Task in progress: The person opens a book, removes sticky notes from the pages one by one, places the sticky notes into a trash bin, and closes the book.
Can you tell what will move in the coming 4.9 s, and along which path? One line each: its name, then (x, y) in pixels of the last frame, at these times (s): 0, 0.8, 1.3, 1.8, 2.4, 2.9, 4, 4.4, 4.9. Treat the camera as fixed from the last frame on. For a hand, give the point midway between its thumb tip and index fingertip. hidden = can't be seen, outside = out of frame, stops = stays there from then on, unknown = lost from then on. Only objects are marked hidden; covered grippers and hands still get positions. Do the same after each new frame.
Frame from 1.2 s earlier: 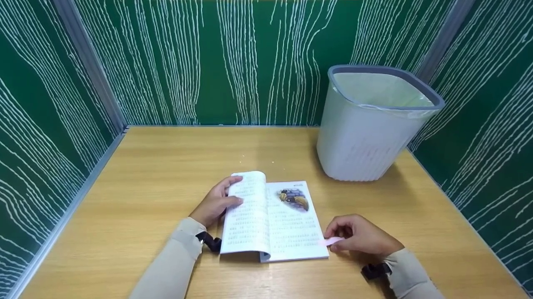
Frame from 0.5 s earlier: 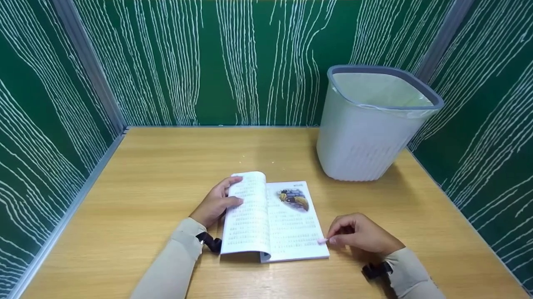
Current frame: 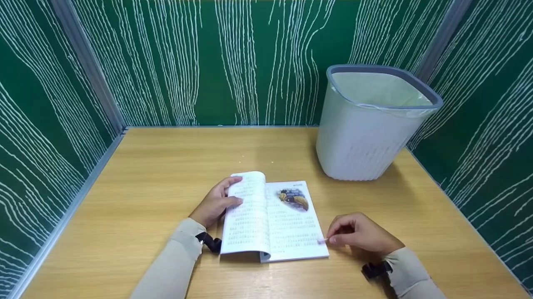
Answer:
pink sticky note: (325, 241) (328, 235) (340, 202) (348, 184) (351, 159) (349, 140) (346, 103) (357, 90) (374, 85)
right hand: (340, 236) (344, 233) (356, 203) (363, 185) (368, 162) (366, 143) (360, 105) (370, 92) (389, 83)

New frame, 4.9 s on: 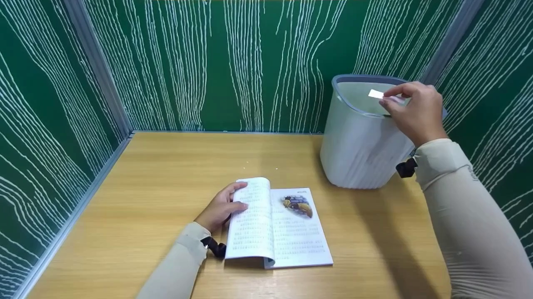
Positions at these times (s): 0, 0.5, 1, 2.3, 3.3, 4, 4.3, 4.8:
white illustrated paperback book: (275, 226) (275, 226) (275, 226) (275, 227) (276, 226) (285, 223) (286, 221) hidden
left hand: (259, 194) (259, 194) (258, 194) (258, 194) (260, 188) (276, 189) (280, 187) unknown
right hand: (394, 94) (397, 99) (396, 98) (396, 100) (340, 196) (326, 220) (326, 220) unknown

